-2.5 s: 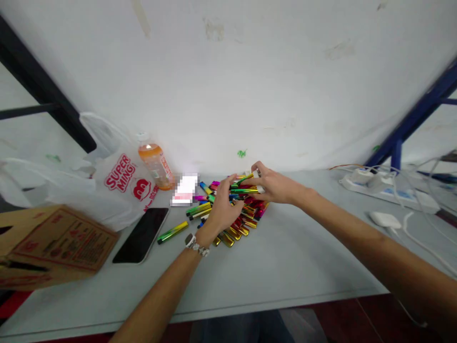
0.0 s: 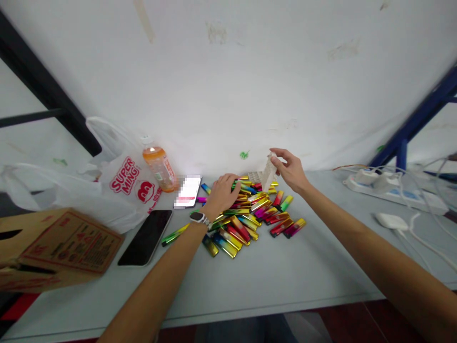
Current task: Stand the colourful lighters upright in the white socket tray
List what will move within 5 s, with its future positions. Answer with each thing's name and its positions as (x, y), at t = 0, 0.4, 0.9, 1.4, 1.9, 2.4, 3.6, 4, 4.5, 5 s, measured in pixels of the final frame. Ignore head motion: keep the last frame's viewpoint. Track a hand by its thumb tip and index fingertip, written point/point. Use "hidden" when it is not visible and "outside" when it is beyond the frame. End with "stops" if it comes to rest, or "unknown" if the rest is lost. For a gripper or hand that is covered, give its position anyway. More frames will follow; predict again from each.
white socket tray: (268, 172) (257, 167) (232, 173) (229, 175) (231, 179) stops
green and gold lighter: hidden hidden hidden hidden hidden hidden (234, 171) (258, 180) (258, 192) (258, 194)
left hand: (241, 183)/(241, 180) (244, 183)/(244, 183) (240, 188)/(242, 187) (232, 186)/(230, 185) (228, 188)/(225, 186) (230, 194)/(221, 193) (218, 190)/(222, 187) (235, 186)/(239, 187) (240, 192)/(243, 195) (242, 194)/(245, 197)
right hand: (270, 158)/(269, 151) (265, 168)/(266, 154) (242, 173)/(234, 163) (239, 178)/(234, 172) (241, 175)/(240, 174) (241, 190)/(241, 186) (230, 176)/(234, 175) (259, 174)/(254, 184) (257, 178)/(256, 200) (258, 181)/(255, 200)

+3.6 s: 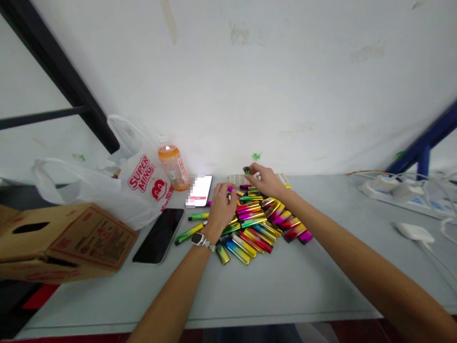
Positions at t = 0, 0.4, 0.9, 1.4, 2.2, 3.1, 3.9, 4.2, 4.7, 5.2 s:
green and gold lighter: (248, 171) (273, 183) (272, 195) (272, 197) (270, 195) (235, 171) (231, 172) stops
left hand: (233, 190)/(236, 187) (250, 187)/(254, 188) (257, 194)/(260, 197) (259, 195)/(262, 199) (260, 196)/(263, 200) (238, 200)/(240, 206) (241, 202)/(243, 207) (241, 202)/(242, 206) (240, 188)/(236, 183) (235, 191)/(234, 184)
right hand: (245, 177)/(248, 176) (278, 176)/(270, 186) (274, 180)/(273, 202) (274, 182)/(271, 203) (273, 183)/(265, 203) (232, 165)/(232, 162) (230, 170)/(230, 163) (235, 178)/(236, 161) (270, 177)/(277, 176) (255, 186)/(255, 182)

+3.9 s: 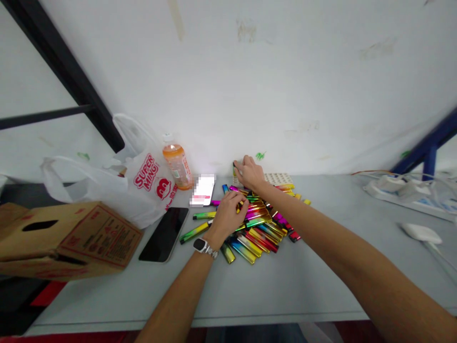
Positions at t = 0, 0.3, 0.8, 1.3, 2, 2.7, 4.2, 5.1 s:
magenta and gold lighter: hidden hidden hidden (252, 186) (248, 180) (249, 191) (246, 199) (239, 178)
left hand: (247, 201)/(248, 206) (247, 201)/(248, 204) (245, 187)/(240, 182) (240, 190)/(239, 183) (241, 190)/(240, 183) (255, 191)/(257, 190) (252, 192)/(249, 205) (239, 186)/(237, 174)
right hand: (235, 169)/(234, 162) (240, 177)/(241, 160) (275, 176)/(281, 175) (260, 185)/(259, 181) (248, 183)/(247, 181) (262, 195)/(259, 193) (258, 201)/(255, 202) (242, 172)/(242, 173)

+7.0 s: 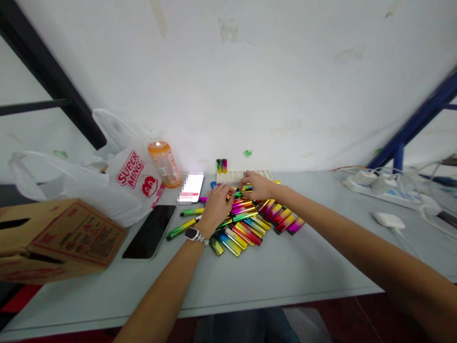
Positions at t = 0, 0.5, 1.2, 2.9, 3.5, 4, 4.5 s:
green and gold lighter: (245, 189) (235, 184) (234, 192) (229, 179) (229, 168) stops
left hand: (233, 195)/(235, 194) (229, 184)/(227, 180) (232, 179)/(244, 198) (220, 180)/(228, 179) (224, 184)/(228, 194) (218, 193)/(220, 194) (226, 198)/(219, 201)
right hand: (245, 195)/(240, 191) (236, 189)/(237, 189) (256, 190)/(254, 188) (233, 174)/(234, 172) (231, 165)/(228, 164) (228, 163)/(226, 164) (229, 162)/(227, 163)

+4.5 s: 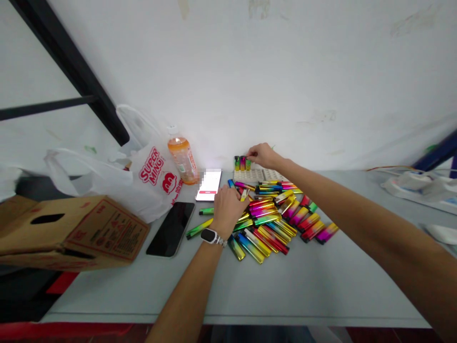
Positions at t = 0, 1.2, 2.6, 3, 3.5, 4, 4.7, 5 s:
green and gold lighter: hidden (263, 192) (263, 194) (264, 164) (255, 164) stops
left hand: (247, 197)/(240, 201) (260, 181)/(262, 206) (252, 177)/(265, 200) (259, 185)/(258, 188) (263, 200)/(260, 202) (266, 200)/(262, 204) (262, 188)/(256, 182) (263, 180)/(259, 183)
right hand: (249, 158)/(247, 159) (272, 184)/(269, 170) (263, 192)/(262, 189) (264, 163)/(267, 160) (255, 161)/(254, 161) (260, 173)/(257, 156) (267, 177)/(267, 173) (277, 185)/(278, 184)

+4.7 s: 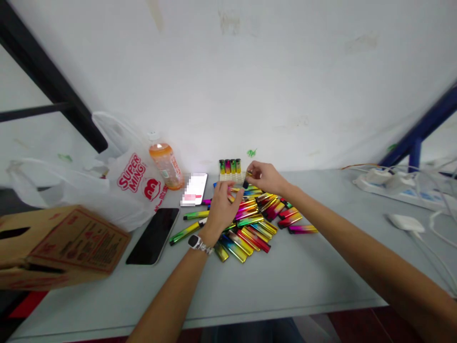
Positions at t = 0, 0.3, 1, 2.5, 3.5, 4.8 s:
blue and gold lighter: (247, 180) (248, 185) (236, 196) (243, 186) (242, 166) (245, 165)
magenta and gold lighter: hidden hidden hidden hidden (241, 205) (247, 189)
left hand: (242, 190)/(237, 185) (242, 183)/(240, 186) (245, 186)/(242, 202) (242, 189)/(248, 182) (250, 207)/(246, 206) (251, 192)/(249, 191)
right hand: (248, 180)/(248, 176) (254, 187)/(256, 186) (253, 195)/(256, 202) (247, 187)/(247, 188) (243, 162)/(242, 161) (263, 182)/(257, 179)

